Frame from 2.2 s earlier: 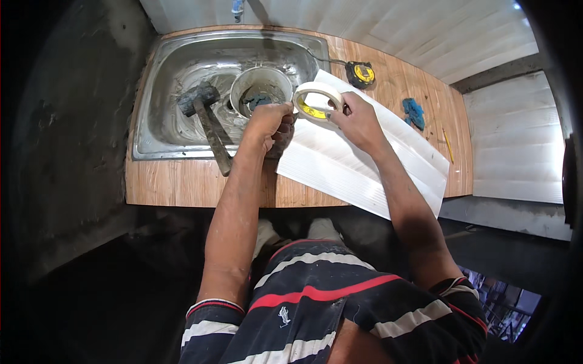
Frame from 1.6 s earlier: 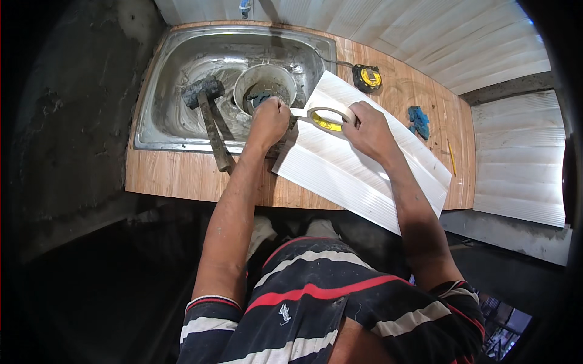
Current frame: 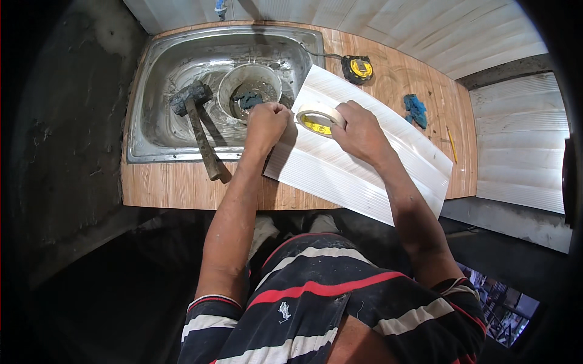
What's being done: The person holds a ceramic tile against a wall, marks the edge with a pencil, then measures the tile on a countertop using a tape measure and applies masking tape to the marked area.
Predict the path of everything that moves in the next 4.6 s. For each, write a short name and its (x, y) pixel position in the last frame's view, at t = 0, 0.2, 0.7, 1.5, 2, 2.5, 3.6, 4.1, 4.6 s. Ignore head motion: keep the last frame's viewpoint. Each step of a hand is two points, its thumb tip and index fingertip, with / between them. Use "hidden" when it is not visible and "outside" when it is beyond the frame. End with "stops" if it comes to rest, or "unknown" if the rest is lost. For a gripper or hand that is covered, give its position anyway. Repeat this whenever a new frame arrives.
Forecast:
roll of masking tape: (321, 120) (316, 122) (381, 152) (459, 213) (460, 241) (448, 213) (438, 203) (437, 214) (430, 202)
left hand: (285, 109)/(283, 112) (287, 113)/(288, 118) (271, 114)/(273, 116) (258, 106)/(259, 109) (266, 109)/(267, 107) (249, 106)/(251, 108) (246, 112)/(249, 112) (255, 110)/(258, 110) (303, 101)/(296, 93)
right hand: (336, 126)/(342, 121) (327, 128)/(331, 117) (376, 162)/(387, 157) (457, 217)/(460, 219) (466, 253)/(468, 254) (445, 215)/(448, 220) (439, 202)/(441, 207) (436, 204)/(437, 211) (431, 202)/(426, 208)

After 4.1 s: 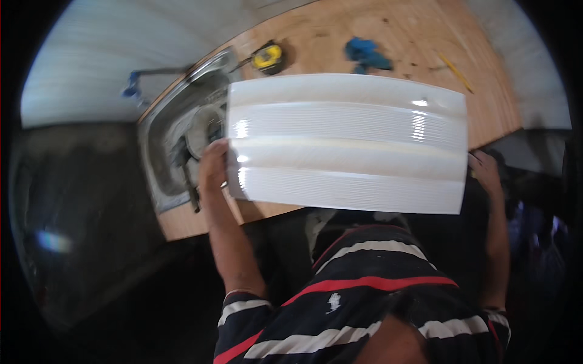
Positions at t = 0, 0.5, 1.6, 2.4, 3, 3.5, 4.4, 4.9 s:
roll of masking tape: (474, 166) (457, 153) hidden (433, 214) (427, 213) (415, 207) (414, 237) (411, 239)
left hand: (216, 148)/(219, 146) (232, 126)/(227, 121) (464, 172)/(464, 156) (454, 188)/(449, 148) (320, 164)/(293, 139) (251, 155)/(226, 144) (431, 175)/(433, 143) (473, 210)/(484, 182)
right hand: (467, 153)/(473, 161) (458, 153)/(456, 162) (425, 176)/(422, 180) (444, 195)/(439, 198) (430, 200)/(428, 201) (416, 201)/(418, 200) (420, 228)/(418, 226) (417, 231)/(416, 230)

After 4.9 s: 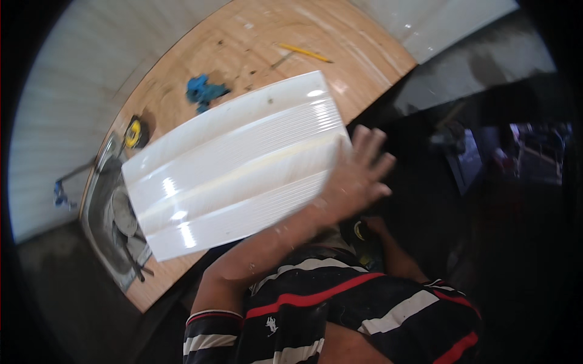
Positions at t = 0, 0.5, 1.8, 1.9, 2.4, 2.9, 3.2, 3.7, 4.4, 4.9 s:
roll of masking tape: (361, 230) (341, 209) (238, 318) (234, 312) (213, 304) (214, 312) (214, 312) (214, 312) hidden hidden
yellow and black tape measure: (136, 133) (136, 133) (136, 133) (136, 133) (136, 133) (136, 133) (136, 133) (136, 133) (136, 133) (117, 147)
yellow pencil: (303, 52) (303, 52) (303, 52) (303, 52) (303, 52) (303, 52) (303, 52) (303, 52) (303, 52) (290, 55)
left hand: (386, 192)/(388, 157) (286, 281)/(278, 256) (237, 321)/(238, 320) (234, 318)/(235, 317) (215, 309)/(217, 312) (259, 311)/(260, 310) (274, 318)/(277, 314) (251, 313)/(246, 304) (142, 174)/(124, 154) (129, 145)/(117, 140)
right hand: (363, 221)/(362, 220) (338, 213)/(340, 210) (293, 239)/(301, 233) (301, 241)/(306, 237) (284, 280)/(292, 279) (295, 284)/(295, 272) (314, 279)/(314, 267) (333, 259)/(337, 248) (325, 56)/(325, 50) (308, 55)/(311, 54)

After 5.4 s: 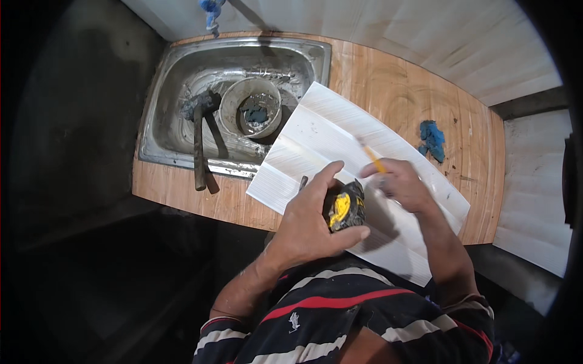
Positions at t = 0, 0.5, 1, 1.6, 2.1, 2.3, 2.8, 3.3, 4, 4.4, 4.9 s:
yellow and black tape measure: (344, 208) (256, 216) (262, 213) (261, 210) (262, 211) (262, 211) (262, 211) (262, 212) (331, 239) (350, 245) (391, 263)
yellow pencil: (373, 159) (335, 67) (320, 68) (293, 108) (286, 102) (286, 101) (287, 102) (288, 99) (511, 184) (500, 281) (471, 294)
left hand: (363, 229)/(337, 164) (276, 224)/(254, 182) (278, 218)/(257, 187) (276, 215)/(255, 188) (277, 219)/(255, 189) (277, 218)/(256, 189) (277, 219)/(256, 189) (278, 220)/(256, 190) (338, 253)/(334, 221) (357, 228)/(352, 213) (400, 248)/(396, 235)
right hand: (376, 178)/(371, 175) (333, 90)/(335, 92) (324, 79)/(330, 80) (282, 122)/(282, 122) (280, 125)/(288, 125) (279, 125)/(287, 124) (281, 128)/(287, 125) (280, 124)/(286, 123) (503, 171)/(497, 170) (499, 265)/(495, 262) (467, 280)/(464, 279)

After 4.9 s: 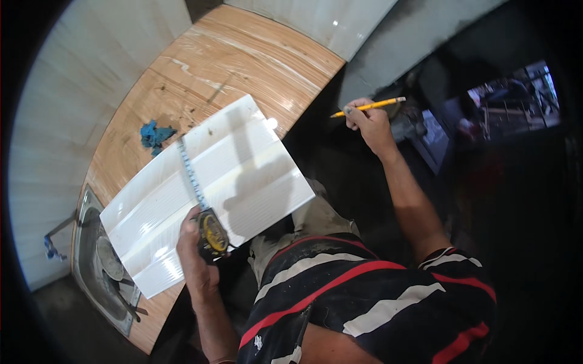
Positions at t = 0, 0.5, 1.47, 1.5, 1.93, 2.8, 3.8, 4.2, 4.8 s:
yellow and black tape measure: (212, 233) (279, 165) (319, 203) stops
yellow pencil: (369, 106) (274, 48) (248, 115) (250, 117) (252, 128) (252, 131) (255, 133) (255, 133) (242, 102)
left hand: (189, 223)/(201, 208) (276, 146)/(275, 150) (327, 193)/(302, 195) stops
right hand: (347, 106)/(346, 109) (259, 60)/(261, 64) (259, 134)/(258, 135) (260, 135)/(259, 136) (267, 143)/(265, 141) (269, 145)/(268, 143) (270, 148)/(267, 145) (270, 147)/(267, 145) (246, 123)/(245, 125)

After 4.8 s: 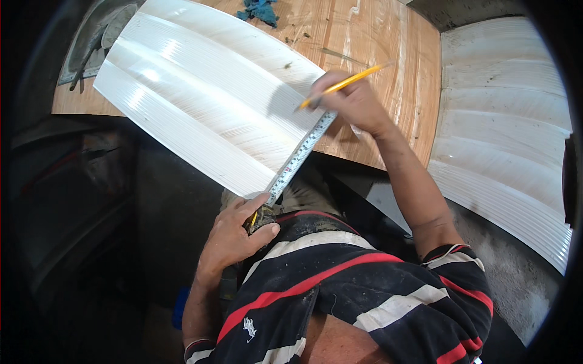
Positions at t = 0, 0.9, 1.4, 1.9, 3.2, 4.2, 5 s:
yellow and black tape measure: (261, 218) (94, 97) (96, 92) (95, 89) (136, 227) (104, 215) (88, 170)
yellow pencil: (342, 86) (379, 95) (347, 76) (344, 80) (129, 117) (150, 150) hidden
left hand: (273, 229)/(263, 199) (100, 83)/(104, 74) (98, 84)/(103, 76) (96, 84)/(103, 75) (126, 222)/(135, 214) (98, 210)/(103, 210) (90, 167)/(85, 170)
right hand: (316, 100)/(314, 100) (364, 88)/(361, 89) (328, 71)/(328, 75) (326, 76)/(326, 81) (122, 132)/(139, 130) (150, 156)/(156, 153) (113, 119)/(119, 115)

